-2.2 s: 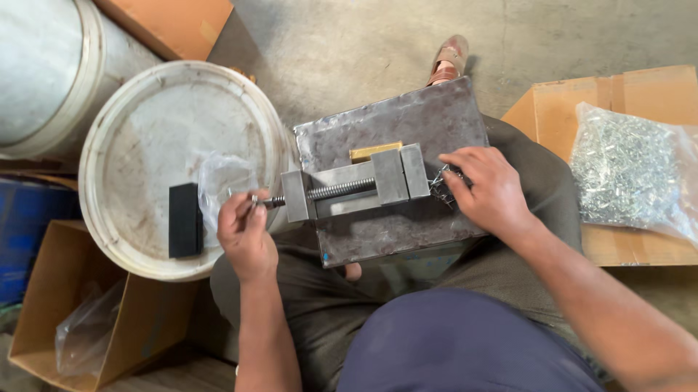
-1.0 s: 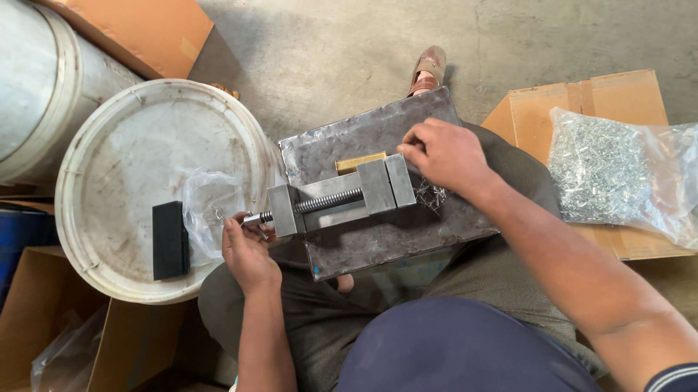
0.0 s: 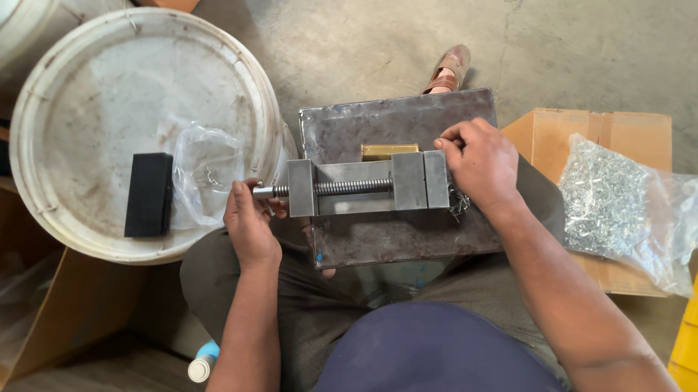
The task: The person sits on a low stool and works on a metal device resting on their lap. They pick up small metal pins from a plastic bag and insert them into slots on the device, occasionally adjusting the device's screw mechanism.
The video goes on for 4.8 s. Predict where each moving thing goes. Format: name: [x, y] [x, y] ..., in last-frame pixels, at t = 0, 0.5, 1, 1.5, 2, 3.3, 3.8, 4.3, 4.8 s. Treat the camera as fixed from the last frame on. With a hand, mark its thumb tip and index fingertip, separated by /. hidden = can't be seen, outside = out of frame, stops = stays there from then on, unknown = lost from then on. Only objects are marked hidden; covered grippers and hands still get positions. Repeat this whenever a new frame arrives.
small metal pin: hidden hidden [470, 163] [435, 163] [431, 168] [429, 165] [429, 165] [429, 165] hidden
small metal pin: hidden hidden hidden hidden hidden [470, 157] [472, 161] [446, 170] [439, 169]
left hand: [234, 185]/[259, 182] [243, 182]/[265, 186] [277, 196]/[265, 180] [247, 182]/[271, 178] [246, 181]/[272, 180] [233, 180]/[263, 176] [242, 184]/[267, 182] stops
right hand: [438, 141]/[447, 140] [445, 142]/[458, 144] [474, 143]/[479, 141] [440, 164]/[446, 162] [436, 164]/[441, 161] [477, 162]/[479, 153] [475, 164]/[474, 161] [458, 164]/[455, 168] [448, 165]/[446, 167]

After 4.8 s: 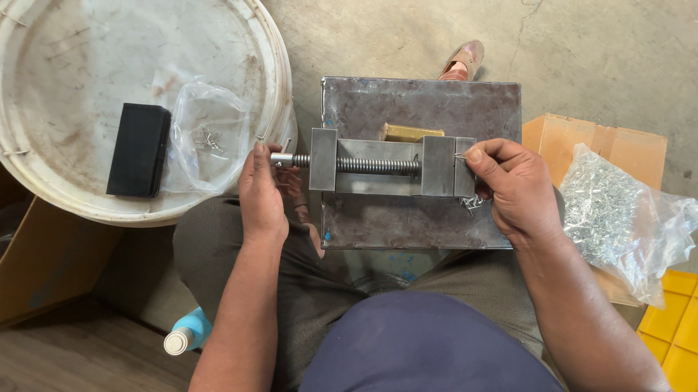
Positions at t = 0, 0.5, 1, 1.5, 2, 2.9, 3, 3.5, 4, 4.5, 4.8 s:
small metal pin: hidden hidden hidden hidden hidden [473, 170] [471, 170] [471, 185] [468, 211] [456, 229] [458, 232]
left hand: [255, 147]/[281, 151] [255, 147]/[279, 150] [248, 143]/[273, 143] [246, 140]/[269, 141] [228, 188]/[225, 175] [434, 222]/[442, 223] [438, 226]/[447, 227] [441, 222]/[450, 218] [445, 227]/[447, 216] [446, 228]/[451, 239] [450, 230]/[454, 244]
right hand: [475, 153]/[471, 155] [471, 151]/[476, 151] [504, 188]/[503, 177] [474, 207]/[478, 195] [469, 197]/[473, 191] [480, 177]/[481, 170] [478, 178]/[479, 174] [479, 191]/[477, 183] [480, 212]/[481, 196] [464, 235]/[462, 222] [464, 234]/[465, 227]

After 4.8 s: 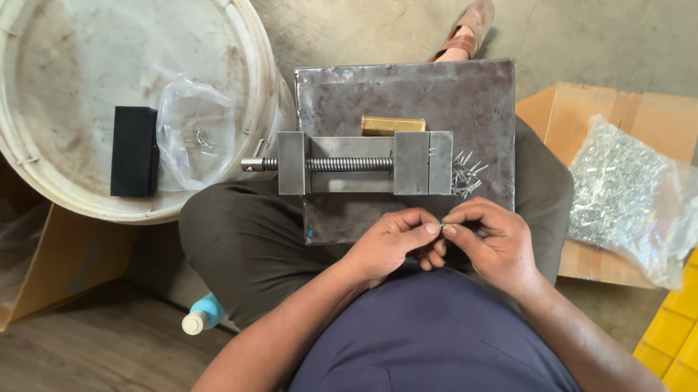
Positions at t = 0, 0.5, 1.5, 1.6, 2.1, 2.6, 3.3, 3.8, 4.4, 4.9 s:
small metal pin: [442, 225] [441, 150] hidden hidden hidden hidden hidden hidden hidden hidden
handful of metal pins: hidden hidden hidden hidden hidden [464, 201] hidden hidden hidden [391, 229]
small metal pin: hidden hidden hidden hidden hidden hidden hidden hidden [422, 222] [440, 155]
left hand: [434, 224]/[440, 238] [433, 220]/[445, 226] [424, 221]/[436, 218] [426, 221]/[437, 219] [423, 214]/[435, 215] [412, 210]/[435, 223] [401, 215]/[415, 229] [405, 208]/[416, 230] [413, 210]/[412, 232] [392, 198]/[406, 224]
right hand: [447, 228]/[449, 221] [454, 150]/[458, 143] [460, 195]/[467, 165] [451, 203]/[463, 158] [460, 183]/[465, 178] [465, 197]/[469, 193] [417, 258]/[417, 246] [428, 243]/[435, 233] [424, 228]/[430, 220] [453, 157]/[457, 150]

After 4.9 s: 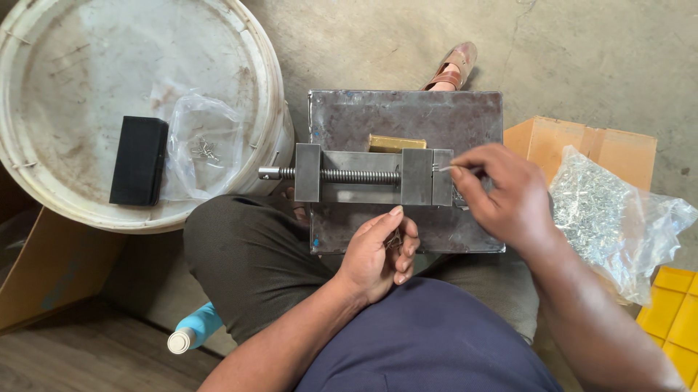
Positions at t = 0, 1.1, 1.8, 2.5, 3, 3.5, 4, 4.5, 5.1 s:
small metal pin: hidden hidden hidden hidden [409, 238] [427, 234] [428, 226] [439, 162] hidden
left hand: [395, 209]/[409, 234] [376, 200]/[412, 224] [360, 194]/[424, 215] [367, 195]/[428, 219] [400, 213]/[426, 229] [415, 231]/[422, 241] [409, 229]/[417, 240] [375, 204]/[412, 228] [357, 198]/[423, 221]
right hand: [457, 172]/[460, 166] [446, 168]/[447, 160] [408, 247]/[401, 226] [403, 253]/[395, 241] [416, 244]/[418, 234] [433, 238]/[436, 232] [442, 223]/[444, 214] [450, 163]/[450, 155] [416, 234]/[411, 218]

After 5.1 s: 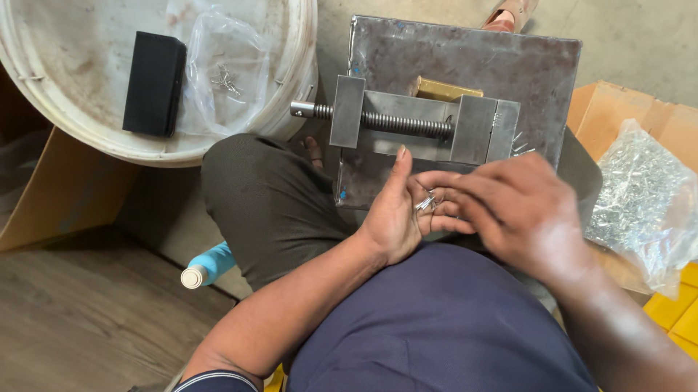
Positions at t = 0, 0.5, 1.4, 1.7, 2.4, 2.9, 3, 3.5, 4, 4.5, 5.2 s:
small metal pin: hidden hidden [453, 194] [503, 128] [497, 106] hidden hidden hidden hidden hidden hidden
left hand: [395, 148]/[463, 182] [415, 154]/[473, 191] [444, 184]/[446, 203] [424, 167]/[437, 190] [403, 151]/[445, 179] [385, 146]/[450, 167] [384, 147]/[450, 167] [392, 148]/[451, 168] [395, 150]/[453, 170] [443, 194]/[454, 207] [446, 195]/[441, 212]
right hand: [462, 194]/[461, 176] [437, 208]/[432, 192] [460, 202]/[465, 190] [510, 136]/[515, 127] [512, 110]/[512, 94] [443, 203]/[441, 187] [442, 204]/[439, 187] [447, 208]/[447, 197] [443, 218]/[441, 208] [462, 207]/[464, 202] [464, 205]/[465, 198]

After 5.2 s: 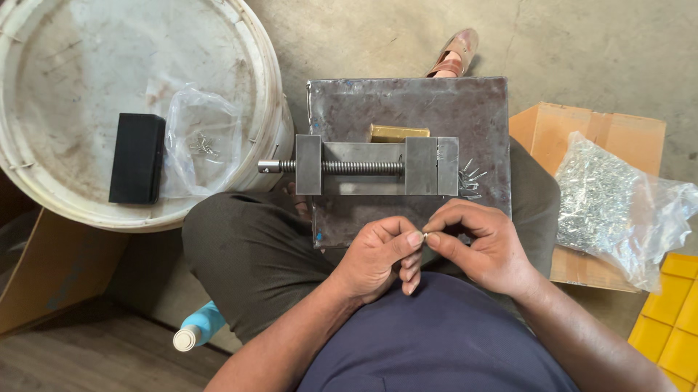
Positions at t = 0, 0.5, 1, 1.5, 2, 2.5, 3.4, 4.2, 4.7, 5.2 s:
small metal pin: [424, 235] [442, 153] hidden hidden hidden hidden hidden hidden hidden hidden
small metal pin: hidden hidden hidden hidden hidden [413, 228] [415, 234] [439, 145] hidden hidden
left hand: [414, 233]/[413, 249] [385, 209]/[406, 226] [354, 196]/[408, 209] [348, 198]/[411, 203] [347, 200]/[408, 201] [398, 220]/[420, 225] [407, 226]/[414, 246] [382, 207]/[400, 229] [351, 197]/[406, 212] [331, 195]/[401, 198]
right hand: [433, 239]/[433, 233] [452, 155]/[456, 148] [459, 162]/[457, 153] [403, 240]/[396, 226] [407, 248]/[398, 235] [422, 233]/[422, 226] [423, 238]/[423, 227] [449, 148]/[451, 140] [462, 170]/[462, 162] [387, 256]/[391, 239]

